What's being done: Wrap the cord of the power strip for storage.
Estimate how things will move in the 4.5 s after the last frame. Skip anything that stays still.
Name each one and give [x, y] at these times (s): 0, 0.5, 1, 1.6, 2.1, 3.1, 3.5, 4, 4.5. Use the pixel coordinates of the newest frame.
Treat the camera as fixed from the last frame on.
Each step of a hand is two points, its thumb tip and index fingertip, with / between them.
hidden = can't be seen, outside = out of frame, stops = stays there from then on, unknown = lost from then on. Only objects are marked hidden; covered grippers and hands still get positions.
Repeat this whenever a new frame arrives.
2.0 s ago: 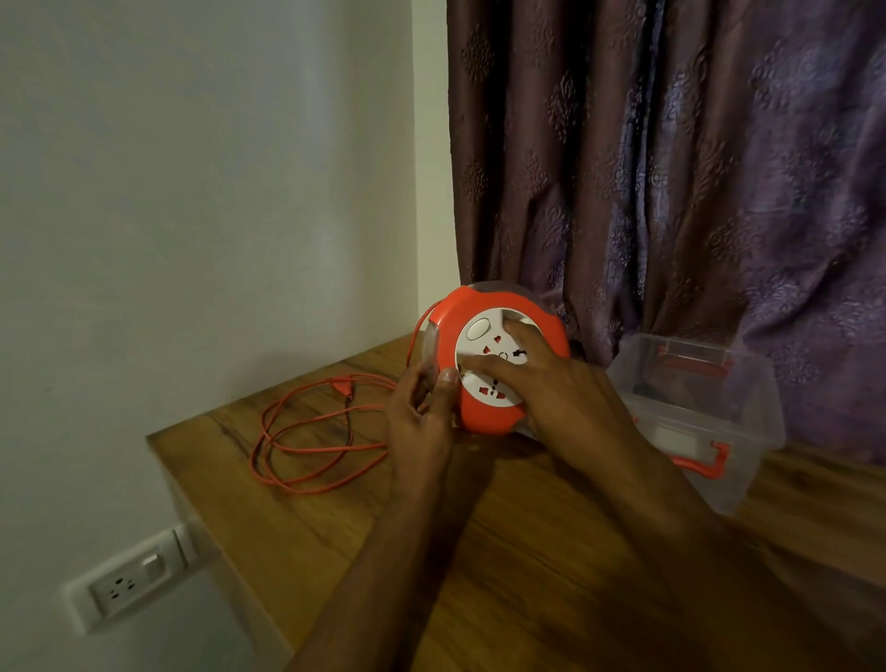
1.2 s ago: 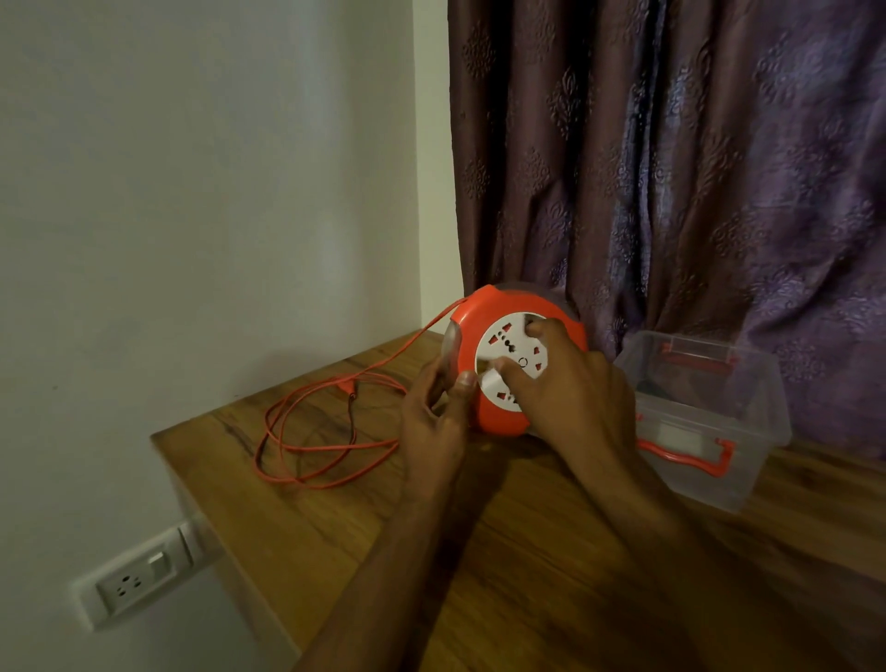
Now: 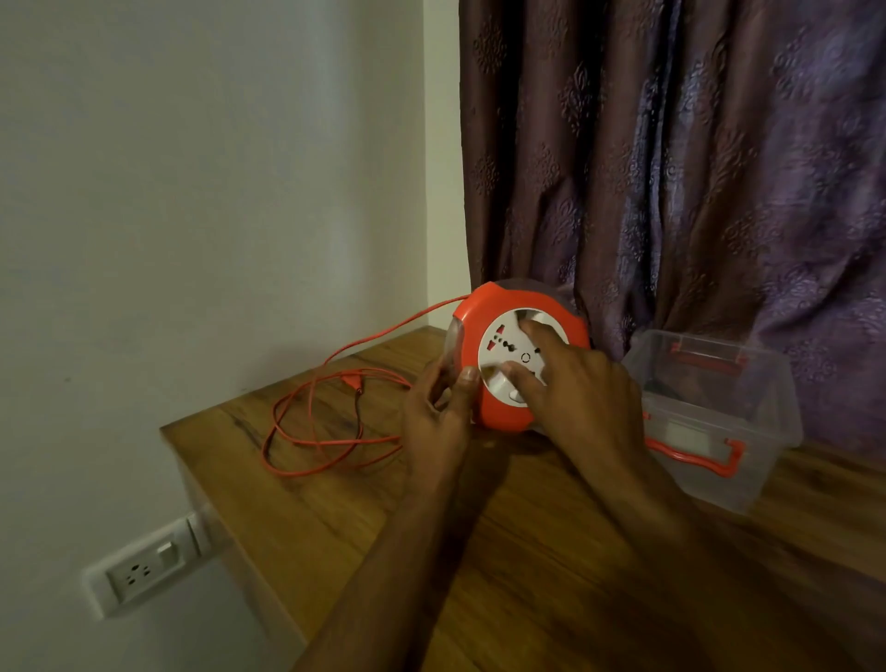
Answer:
left hand: [472, 363]/[467, 343] [462, 359]/[453, 345] [467, 361]/[459, 345] [476, 363]/[465, 344] [459, 363]/[448, 349] [473, 365]/[466, 347] [485, 364]/[471, 337] [466, 361]/[454, 342] [468, 363]/[457, 344]
right hand: [504, 363]/[527, 312] [530, 349]/[530, 308] [502, 394]/[487, 330] [503, 359]/[535, 310] [528, 347]/[532, 301] [502, 384]/[509, 321] [507, 361]/[547, 322] [521, 359]/[523, 310] [504, 403]/[484, 340]

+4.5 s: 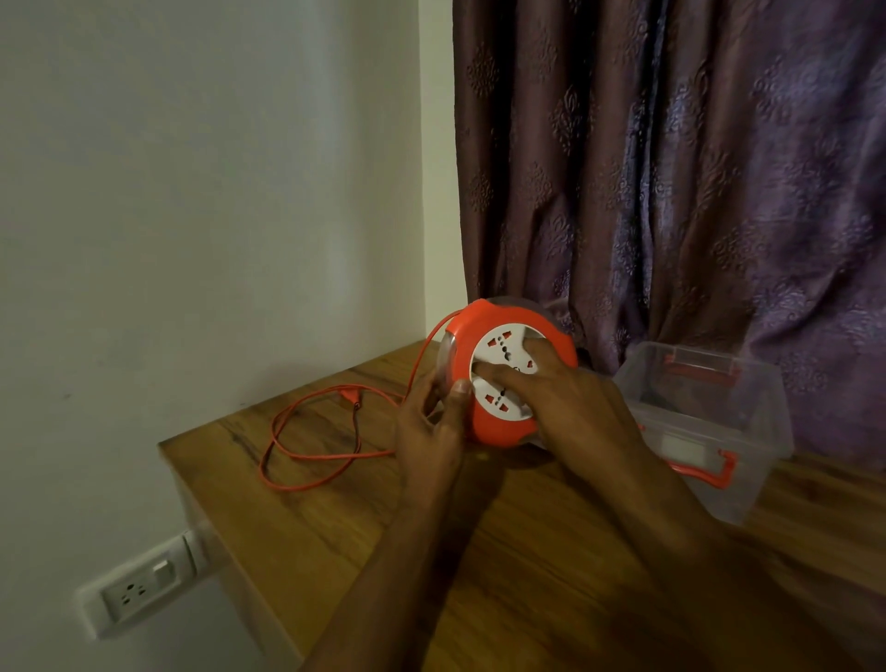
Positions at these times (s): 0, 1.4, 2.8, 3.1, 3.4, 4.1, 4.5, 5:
right hand: [500, 416]/[479, 354] [513, 391]/[507, 326] [511, 371]/[531, 338] [523, 376]/[501, 312] [502, 409]/[478, 346] [494, 379]/[525, 329] [510, 369]/[535, 338] [497, 407]/[475, 348]

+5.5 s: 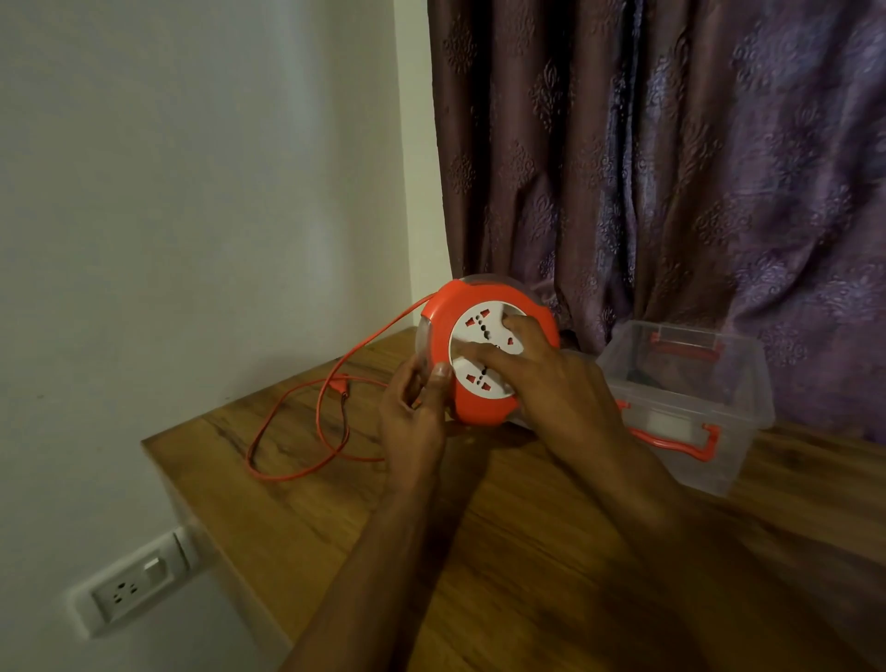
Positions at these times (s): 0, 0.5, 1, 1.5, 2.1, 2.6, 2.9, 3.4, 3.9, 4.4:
orange and white extension cord reel: [487, 349] [496, 353] [505, 354] [497, 355] [495, 355] [505, 358] [513, 359] [487, 353] [494, 355] [503, 359]
left hand: [444, 360]/[437, 347] [452, 363]/[437, 347] [461, 365]/[451, 343] [455, 366]/[446, 346] [450, 365]/[444, 346] [462, 367]/[453, 346] [471, 370]/[458, 350] [448, 363]/[441, 347] [451, 366]/[439, 349] [459, 367]/[450, 348]
right hand: [483, 395]/[465, 335] [484, 374]/[493, 317] [486, 361]/[519, 317] [503, 358]/[523, 320] [490, 389]/[476, 332] [484, 367]/[515, 314] [503, 341]/[534, 339] [495, 369]/[489, 317] [486, 384]/[480, 328] [480, 368]/[510, 320]

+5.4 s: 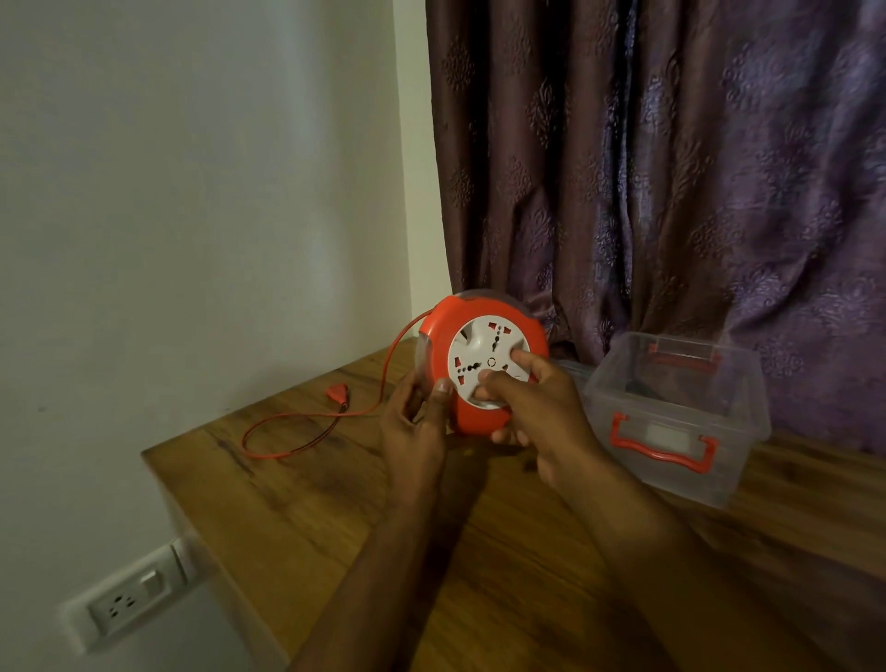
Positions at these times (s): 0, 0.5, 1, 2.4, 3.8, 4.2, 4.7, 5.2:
orange and white extension cord reel: [485, 362] [490, 363] [502, 370] [489, 361] [507, 369] [493, 364] [492, 367] [502, 371]
left hand: [445, 377]/[434, 357] [452, 379]/[440, 362] [459, 381]/[448, 359] [447, 376]/[438, 358] [467, 381]/[455, 357] [450, 377]/[438, 361] [452, 378]/[442, 366] [462, 382]/[451, 367]
right hand: [481, 371]/[508, 349] [482, 392]/[480, 328] [477, 387]/[503, 324] [485, 383]/[487, 323] [506, 356]/[529, 352] [500, 371]/[514, 319] [486, 399]/[475, 335] [480, 382]/[503, 324]

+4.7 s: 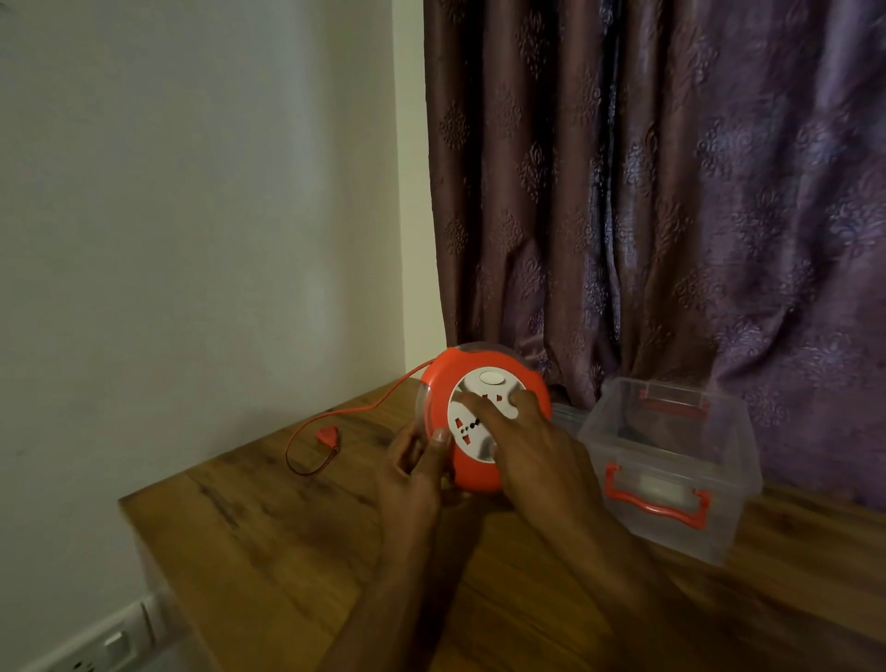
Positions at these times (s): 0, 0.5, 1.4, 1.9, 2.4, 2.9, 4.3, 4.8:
orange and white extension cord reel: [485, 416] [495, 420] [501, 423] [479, 420] [490, 422] [500, 423] [480, 415] [496, 419]
left hand: [444, 427]/[434, 414] [455, 432]/[443, 415] [464, 437]/[450, 416] [440, 431]/[425, 416] [453, 432]/[438, 415] [459, 435]/[442, 415] [447, 430]/[432, 413] [457, 432]/[445, 410]
right hand: [479, 449]/[468, 383] [473, 432]/[495, 373] [491, 412]/[523, 391] [468, 454]/[459, 395] [481, 455]/[471, 396] [472, 433]/[509, 381] [485, 440]/[479, 380] [477, 438]/[497, 377]

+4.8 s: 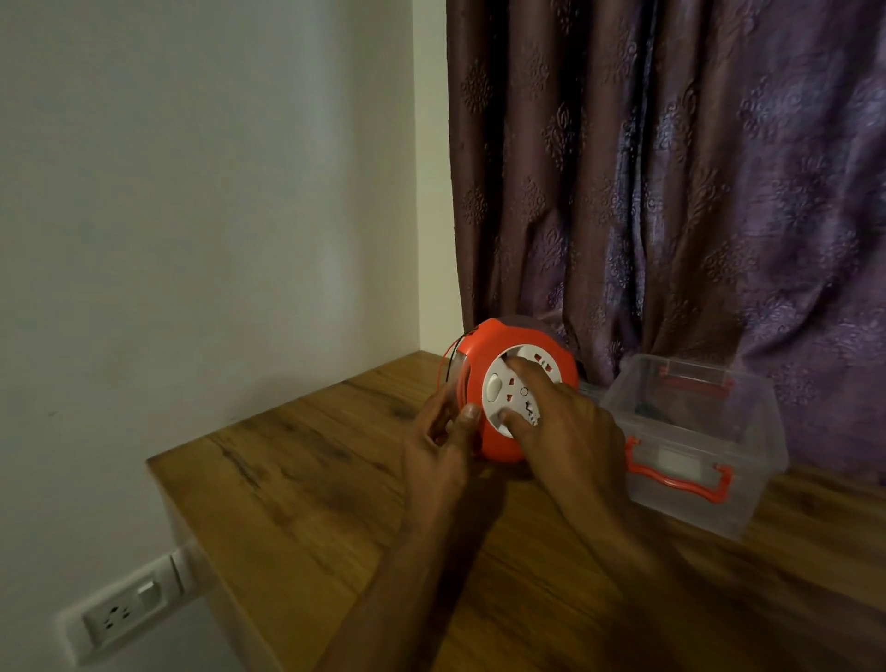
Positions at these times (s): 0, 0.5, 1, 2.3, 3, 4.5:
left hand: [476, 401]/[464, 380] [481, 401]/[466, 373] [476, 404]/[462, 375] [484, 406]/[472, 383] [429, 379]/[399, 358] [429, 386]/[420, 368]
right hand: [496, 408]/[517, 348] [509, 379]/[534, 358] [521, 384]/[535, 371] [500, 389]/[541, 372] [497, 397]/[538, 377] [485, 405]/[526, 360]

